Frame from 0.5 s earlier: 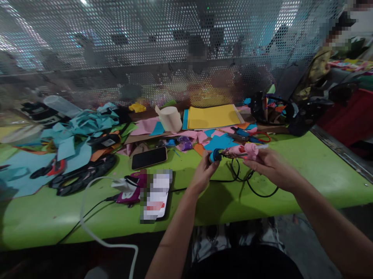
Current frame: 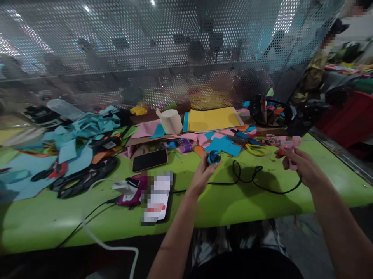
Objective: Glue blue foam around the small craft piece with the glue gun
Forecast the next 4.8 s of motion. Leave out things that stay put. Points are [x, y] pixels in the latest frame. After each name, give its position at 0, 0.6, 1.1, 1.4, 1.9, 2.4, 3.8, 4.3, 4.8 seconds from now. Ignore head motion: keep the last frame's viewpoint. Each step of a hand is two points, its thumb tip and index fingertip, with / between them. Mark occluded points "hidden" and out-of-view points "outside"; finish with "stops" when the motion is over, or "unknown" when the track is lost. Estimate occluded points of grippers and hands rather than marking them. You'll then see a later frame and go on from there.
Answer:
pink glue gun: [288, 145] [290, 156] [298, 158] stops
rolled blue foam craft piece: [214, 158] [214, 160] [216, 167] [218, 170] [220, 172] [221, 173] [216, 168] [214, 165] [216, 168]
left hand: [216, 163]/[215, 157] [217, 166]/[214, 157] [222, 171]/[217, 160] [224, 176]/[218, 161] [225, 179]/[219, 162] [227, 181]/[220, 163] [222, 175]/[217, 160] stops
right hand: [281, 147]/[282, 159] [285, 155]/[290, 160] [223, 166]/[228, 171] [223, 167]/[227, 171] [228, 166]/[228, 169] [232, 164]/[227, 167] [225, 159]/[225, 159] [222, 168]/[226, 171] [220, 168]/[225, 172]

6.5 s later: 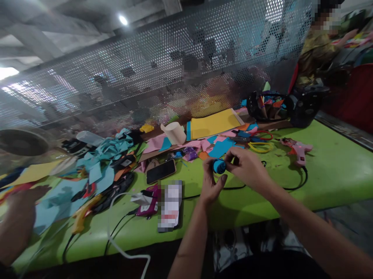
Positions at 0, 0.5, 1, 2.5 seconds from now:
left hand: [224, 175]/[217, 161] [219, 171]/[218, 160] [216, 170]/[219, 160] [216, 167]/[218, 158]
right hand: [226, 164]/[227, 165] [224, 165]/[228, 164] [223, 163]/[227, 164] [224, 172]/[219, 173]

